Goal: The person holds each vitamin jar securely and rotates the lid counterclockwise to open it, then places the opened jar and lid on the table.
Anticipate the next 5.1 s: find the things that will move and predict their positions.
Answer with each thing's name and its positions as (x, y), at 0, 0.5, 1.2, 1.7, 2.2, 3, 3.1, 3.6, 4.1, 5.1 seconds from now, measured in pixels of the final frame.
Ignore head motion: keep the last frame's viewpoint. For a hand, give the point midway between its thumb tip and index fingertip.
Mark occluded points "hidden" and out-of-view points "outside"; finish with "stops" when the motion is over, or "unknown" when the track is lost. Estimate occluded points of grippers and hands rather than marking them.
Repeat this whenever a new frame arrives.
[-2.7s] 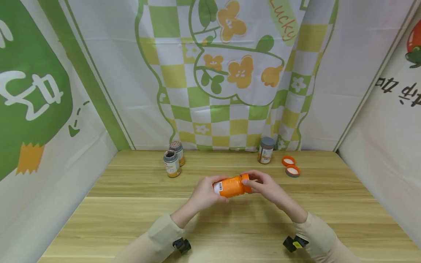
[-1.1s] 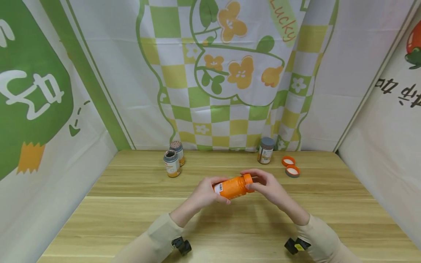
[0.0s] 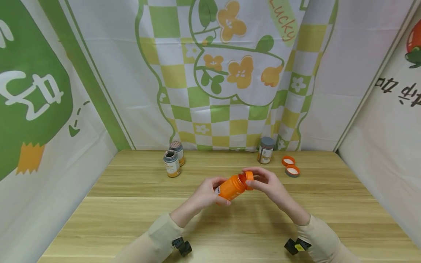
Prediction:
orange vitamin jar: (230, 188) (230, 188) (228, 185) (222, 182) (217, 180) (210, 178) (209, 178) (203, 177) (197, 176) (188, 177)
orange jar lid: (249, 180) (249, 179) (249, 177) (252, 177) (253, 177) (257, 177) (257, 177) (257, 178) (260, 181) (264, 181)
left hand: (225, 191) (225, 190) (223, 189) (217, 185) (212, 183) (206, 180) (205, 180) (200, 180) (195, 178) (185, 178)
right hand: (239, 175) (239, 174) (240, 172) (242, 172) (244, 173) (247, 173) (248, 173) (249, 174) (251, 176) (254, 178)

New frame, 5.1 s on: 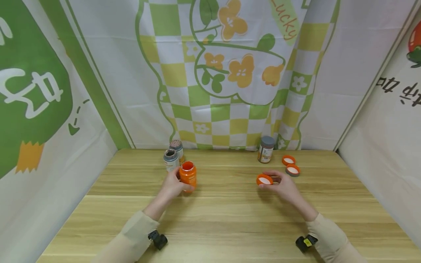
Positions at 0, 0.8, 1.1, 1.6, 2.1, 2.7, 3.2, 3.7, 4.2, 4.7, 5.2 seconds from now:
orange vitamin jar: (188, 176) (181, 177) (179, 177) (175, 177) (173, 177) (171, 176) (170, 176) stops
orange jar lid: (264, 180) (274, 180) (279, 181) (285, 181) (289, 181) (292, 181) (294, 182) (296, 181) stops
left hand: (185, 177) (179, 177) (177, 177) (173, 177) (171, 177) (167, 176) stops
right hand: (254, 177) (264, 176) (269, 176) (275, 179) (279, 179) (282, 179) (284, 179) (286, 179) (287, 179) stops

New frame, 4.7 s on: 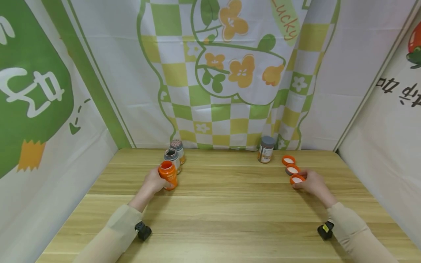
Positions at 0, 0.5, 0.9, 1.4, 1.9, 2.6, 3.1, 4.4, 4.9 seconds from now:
left hand: (165, 176) (165, 176) (164, 176) (164, 176) (164, 175) (160, 178) (157, 182) (190, 180) (205, 171)
right hand: (288, 179) (290, 179) (290, 179) (290, 178) (290, 178) (294, 180) (298, 184) (279, 183) (270, 181)

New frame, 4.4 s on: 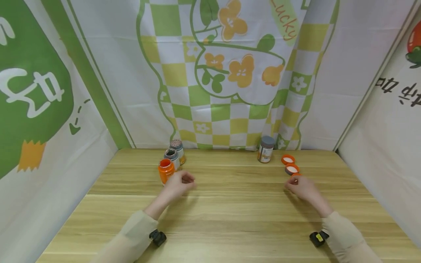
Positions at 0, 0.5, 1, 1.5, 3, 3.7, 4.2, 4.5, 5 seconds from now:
left hand: (189, 180) (205, 171) (220, 163) (228, 158) (246, 151) (256, 150) stops
right hand: (279, 183) (270, 181) (268, 181) (266, 181) stops

